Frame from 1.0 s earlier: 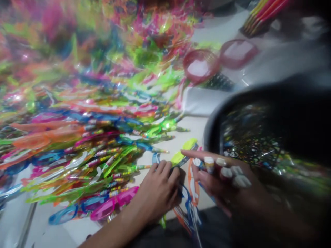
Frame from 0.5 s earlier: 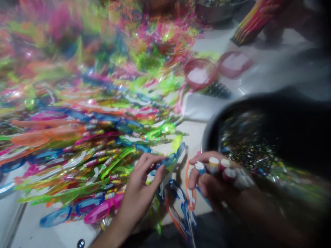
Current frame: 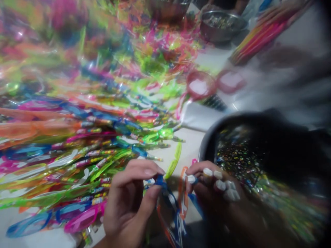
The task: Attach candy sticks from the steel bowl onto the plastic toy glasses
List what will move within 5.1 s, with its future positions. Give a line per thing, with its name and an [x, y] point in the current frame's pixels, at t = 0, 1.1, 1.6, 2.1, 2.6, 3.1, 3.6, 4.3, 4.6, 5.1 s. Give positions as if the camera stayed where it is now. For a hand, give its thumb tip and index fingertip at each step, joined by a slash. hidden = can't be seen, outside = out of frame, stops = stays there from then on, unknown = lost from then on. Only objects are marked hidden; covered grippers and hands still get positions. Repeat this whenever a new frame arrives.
bunch of white-capped candy sticks: [217, 183] [211, 206] [214, 198] [218, 193] [222, 189] [221, 188] [213, 192] [208, 193] [209, 191] [212, 190]
blue toy glasses: [160, 181] [178, 192] [176, 179] hidden hidden hidden hidden hidden hidden hidden
blue toy glasses with white arms: hidden [150, 172] [150, 172] [150, 172] [150, 172] [137, 183] [154, 181] [145, 196] [151, 189] [156, 182]
left hand: [154, 185]/[152, 177] [168, 203]/[178, 195] [167, 187]/[173, 186] [108, 118]/[116, 112] [149, 207]/[161, 193] [132, 175]/[138, 164] [166, 185]/[152, 167] [178, 193]/[169, 189] [176, 194]/[170, 185] [175, 189]/[170, 182]
right hand: [191, 185]/[188, 180] [191, 198]/[189, 193] [190, 192]/[181, 182] unknown

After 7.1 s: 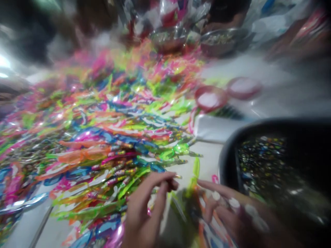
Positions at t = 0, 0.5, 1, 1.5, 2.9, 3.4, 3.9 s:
bunch of white-capped candy sticks: [235, 207] [242, 205] [244, 205] [231, 220] [253, 226] hidden hidden
lime green toy glasses: [181, 212] [190, 227] [148, 190] [158, 205] [148, 222] [159, 212] [135, 221]
left hand: [163, 188]/[172, 175] [176, 217]/[188, 204] [152, 192]/[151, 174] [183, 211]/[174, 204] [180, 220]/[175, 221] [153, 237]/[166, 210] [164, 226]/[167, 221]
right hand: [214, 204]/[200, 184] [212, 201]/[201, 182] [213, 197]/[203, 176] [209, 220]/[200, 209] [220, 218]/[210, 199] unknown

